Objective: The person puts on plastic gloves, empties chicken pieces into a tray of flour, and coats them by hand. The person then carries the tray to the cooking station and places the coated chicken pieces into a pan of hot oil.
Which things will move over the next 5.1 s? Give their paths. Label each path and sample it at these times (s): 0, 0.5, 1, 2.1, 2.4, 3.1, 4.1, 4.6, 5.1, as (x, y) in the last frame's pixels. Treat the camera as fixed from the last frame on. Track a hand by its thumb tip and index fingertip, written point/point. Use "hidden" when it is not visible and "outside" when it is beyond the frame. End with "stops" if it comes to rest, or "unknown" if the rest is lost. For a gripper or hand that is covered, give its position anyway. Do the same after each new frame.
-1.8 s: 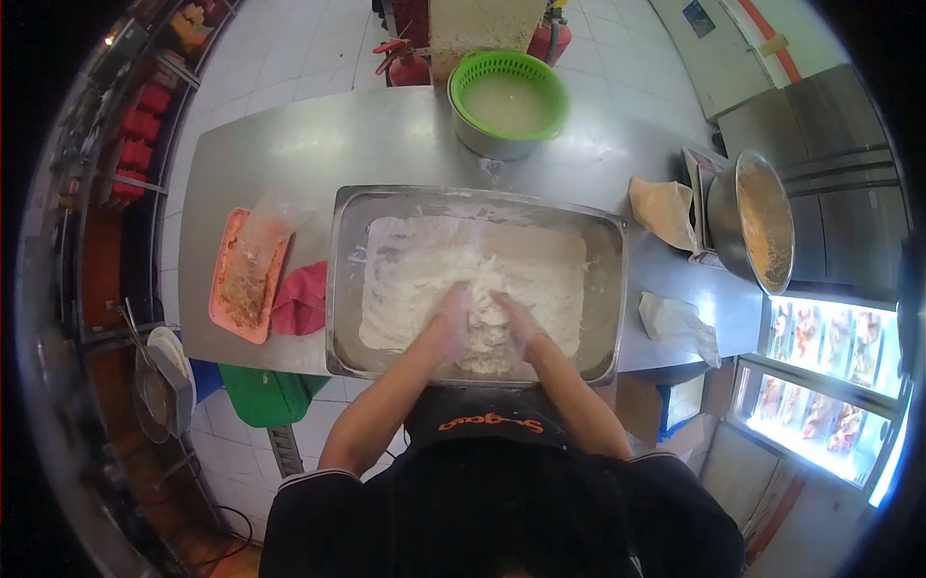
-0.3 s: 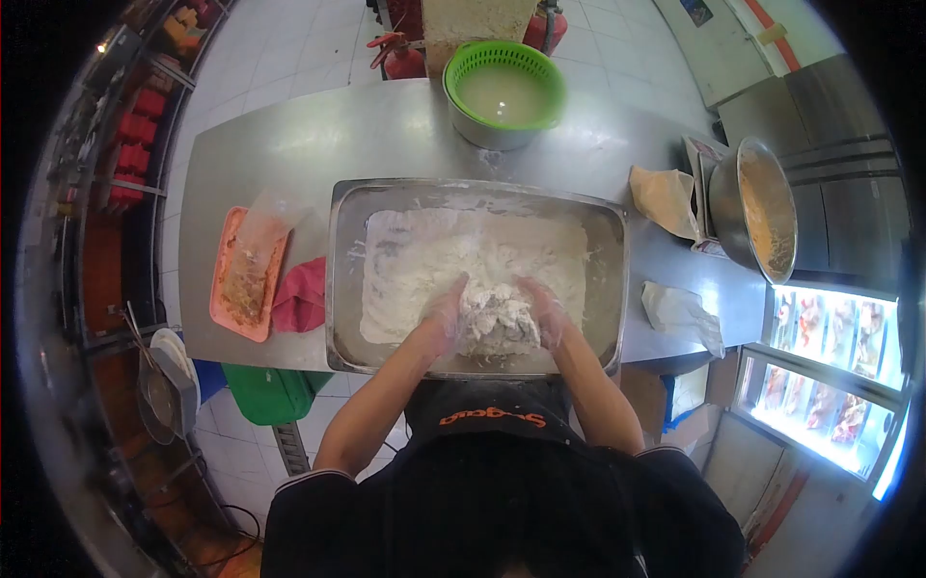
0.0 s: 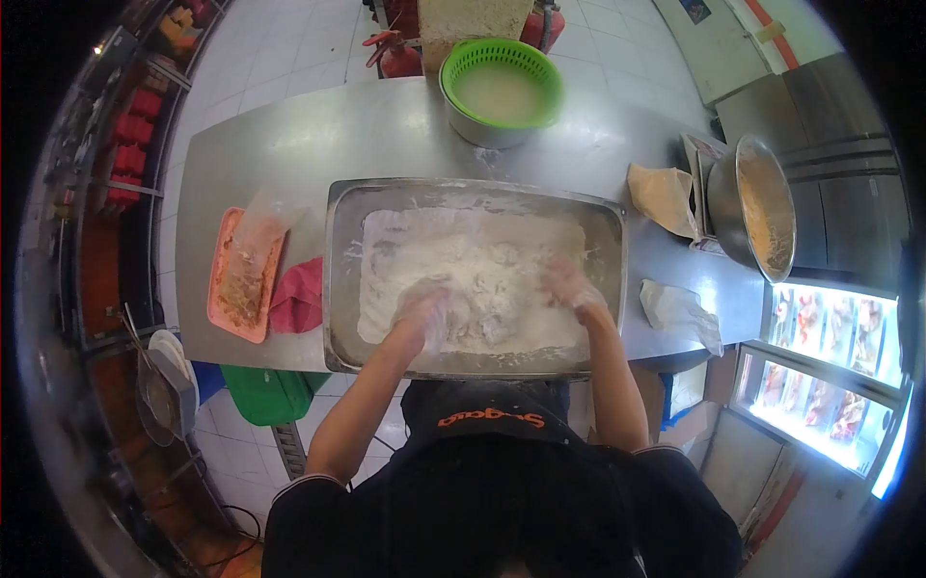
flour-coated chicken pieces: (489, 301) (486, 305) (488, 298) (491, 296) (484, 288) (487, 303) (491, 295) (497, 284) (485, 307)
left hand: (448, 284)/(454, 284) (461, 259)/(481, 269) (476, 271)/(498, 286) (468, 294)/(476, 291) (446, 273)/(436, 266) (453, 281)/(448, 281) (487, 290)/(502, 300) (464, 270)/(471, 271) (460, 271)/(460, 269)
right hand: (540, 275)/(540, 264) (487, 270)/(492, 258) (489, 287)/(488, 275) (534, 275)/(519, 275) (531, 245)/(542, 241) (513, 271)/(531, 260) (500, 284)/(509, 286) (530, 267)/(535, 255) (496, 280)/(501, 261)

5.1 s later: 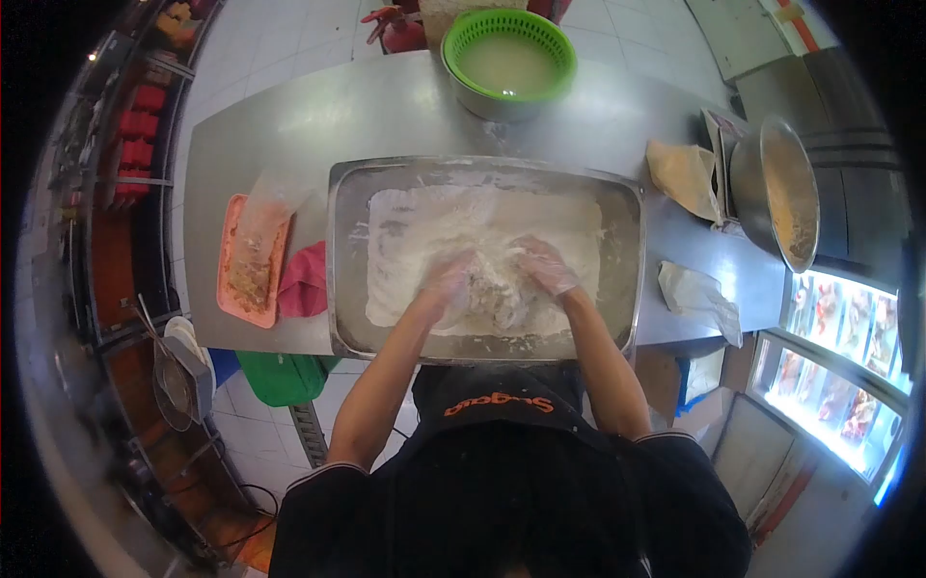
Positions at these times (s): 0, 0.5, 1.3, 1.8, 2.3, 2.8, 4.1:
left hand: (468, 252)/(470, 249) (483, 250)/(496, 256) (489, 268)/(503, 281) (477, 266)/(475, 265) (475, 246)/(497, 251) (495, 270)/(476, 274) (500, 249)/(508, 263)
right hand: (507, 261)/(513, 241) (511, 252)/(514, 248) (516, 266)/(501, 273) (535, 273)/(538, 259) (507, 243)/(508, 238) (510, 267)/(528, 257) (497, 263)/(517, 254)

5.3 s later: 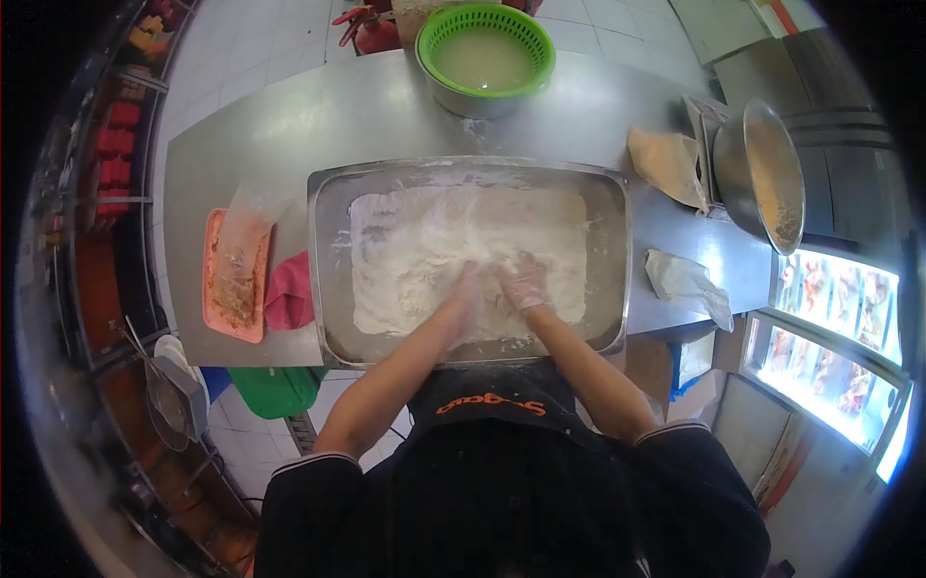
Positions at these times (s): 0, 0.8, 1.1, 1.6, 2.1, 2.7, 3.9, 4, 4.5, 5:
flour-coated chicken pieces: (489, 289) (489, 280) (496, 294) (494, 268) (484, 281) (486, 277) (486, 270) (485, 280) (485, 295) (495, 282)
left hand: (465, 264)/(478, 273) (475, 271)/(488, 279) (473, 261)/(493, 272) (468, 243)/(454, 221) (442, 261)/(445, 261) (454, 281)/(458, 275) (450, 242)/(453, 240) (459, 234)/(457, 237) (456, 267)/(460, 274) (463, 273)/(469, 271)
right hand: (499, 266)/(525, 249) (499, 282)/(532, 260) (508, 266)/(503, 264) (523, 232)/(536, 221) (504, 245)/(526, 231) (520, 258)/(518, 253) (510, 233)/(529, 222) (487, 221)/(510, 203) (505, 263)/(530, 249) (526, 259)/(518, 259)

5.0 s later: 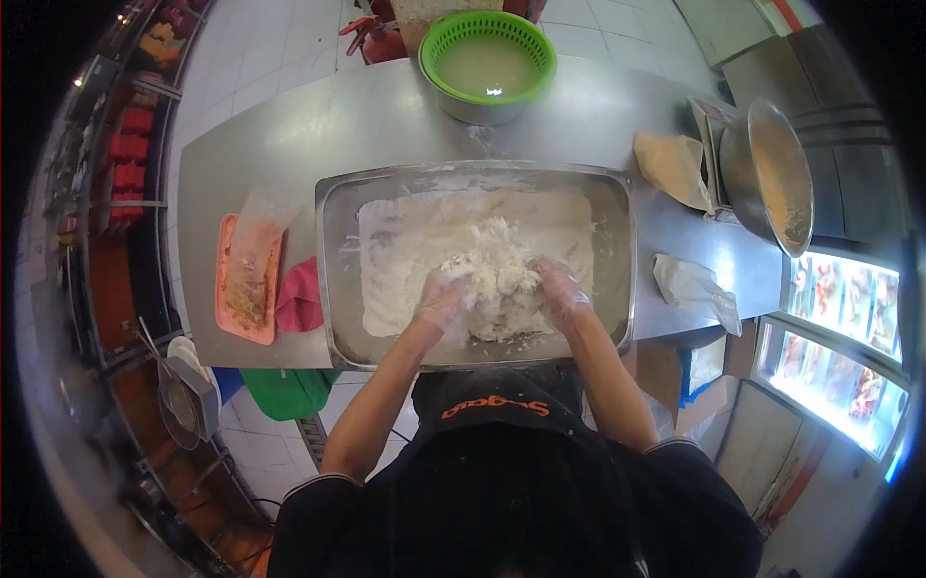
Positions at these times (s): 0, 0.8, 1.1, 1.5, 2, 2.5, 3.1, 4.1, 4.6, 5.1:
flour-coated chicken pieces: (499, 286) (503, 280) (496, 267) (490, 267) (501, 281) (494, 275) (505, 276) (495, 293) (492, 269) (500, 292)
left hand: (468, 277)/(474, 275) (478, 261)/(475, 267) (459, 242)/(458, 234) (448, 239)/(463, 244) (472, 251)/(477, 258) (474, 285)/(484, 286) (476, 250)/(470, 247) (478, 216)/(465, 220) (482, 256)/(476, 261) (465, 275)/(465, 276)
right hand: (529, 263)/(522, 264) (526, 260)/(525, 261) (530, 222)/(554, 216) (505, 224)/(522, 220) (519, 243)/(511, 249) (499, 292)/(523, 275) (531, 254)/(548, 252) (482, 227)/(503, 209) (493, 268)/(516, 246) (531, 281)/(547, 271)

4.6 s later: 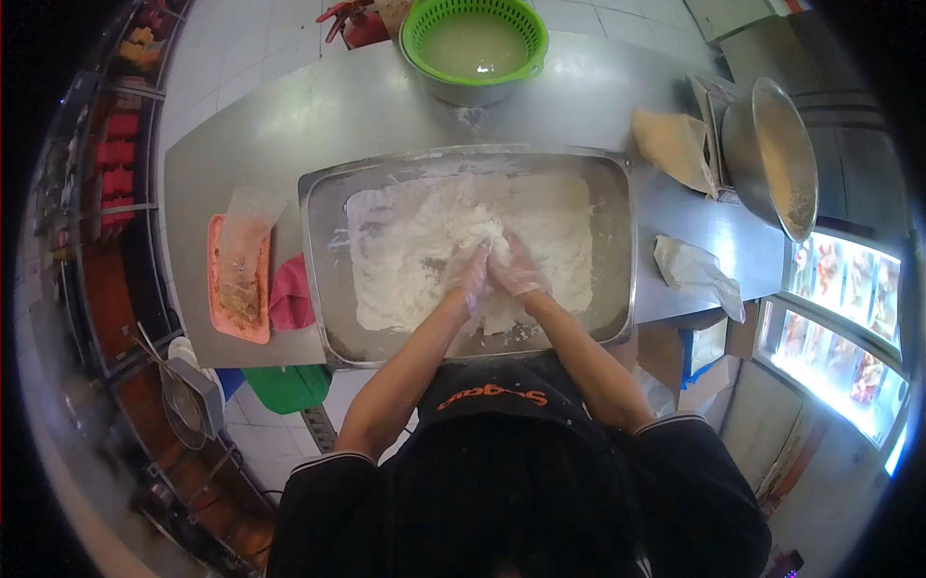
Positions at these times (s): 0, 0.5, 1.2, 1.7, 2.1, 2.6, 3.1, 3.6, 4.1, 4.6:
flour-coated chicken pieces: (486, 257) (496, 281) (505, 270) (476, 251) (476, 251) (471, 257) (449, 277) (468, 261) (455, 251) (447, 259)
left hand: (476, 244)/(471, 248) (459, 265)/(459, 265) (479, 271)/(482, 264) (537, 287)/(537, 285) (558, 314)/(555, 319) (438, 315)/(432, 314) (437, 306)/(423, 309) (435, 326)/(428, 333) (423, 325)/(420, 332) (420, 326)/(417, 334)
right hand: (487, 257)/(511, 232) (528, 268)/(543, 257) (529, 249)/(515, 254) (608, 211)/(557, 195) (626, 223)/(568, 190) (465, 230)/(482, 193) (471, 297)/(470, 246) (508, 260)/(511, 220) (471, 264)/(472, 222) (504, 297)/(490, 262)

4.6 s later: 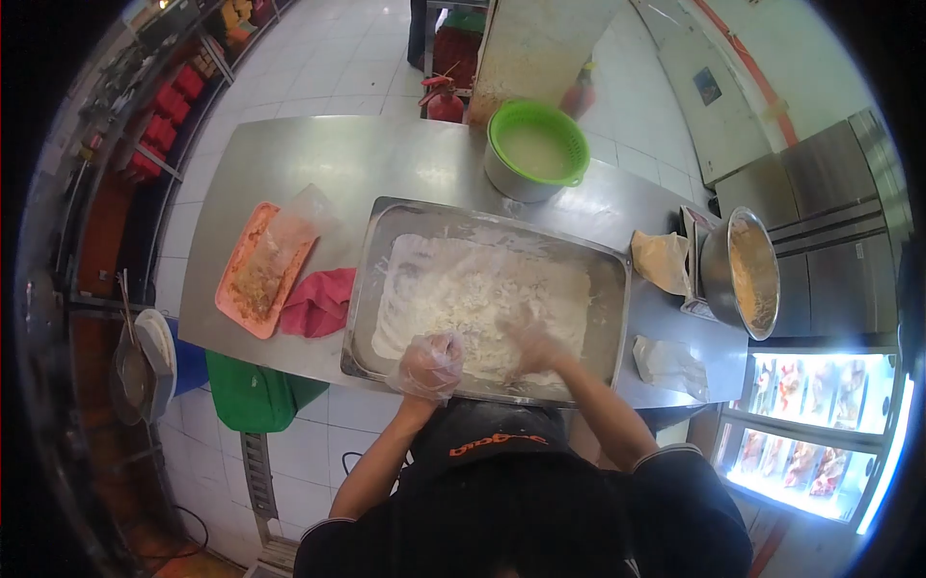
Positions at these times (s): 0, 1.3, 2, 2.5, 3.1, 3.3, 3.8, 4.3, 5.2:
flour-coated chicken pieces: (477, 308) (480, 312) (459, 299) (475, 303) (449, 299) (450, 296) (452, 300) (457, 303) (459, 305)
left hand: (455, 346)/(451, 351) (456, 347)/(455, 345) (458, 348)/(452, 347) (460, 348)/(456, 347) (417, 352)/(413, 352) (421, 349)/(417, 350) (413, 335)/(409, 334) stops
right hand: (514, 352)/(509, 321) (514, 330)/(525, 312) (466, 311)/(474, 280) (529, 299)/(527, 295) (462, 327)/(475, 289) (471, 330)/(470, 300) (482, 287)/(500, 268) (503, 298)/(503, 274) (512, 319)/(506, 304)

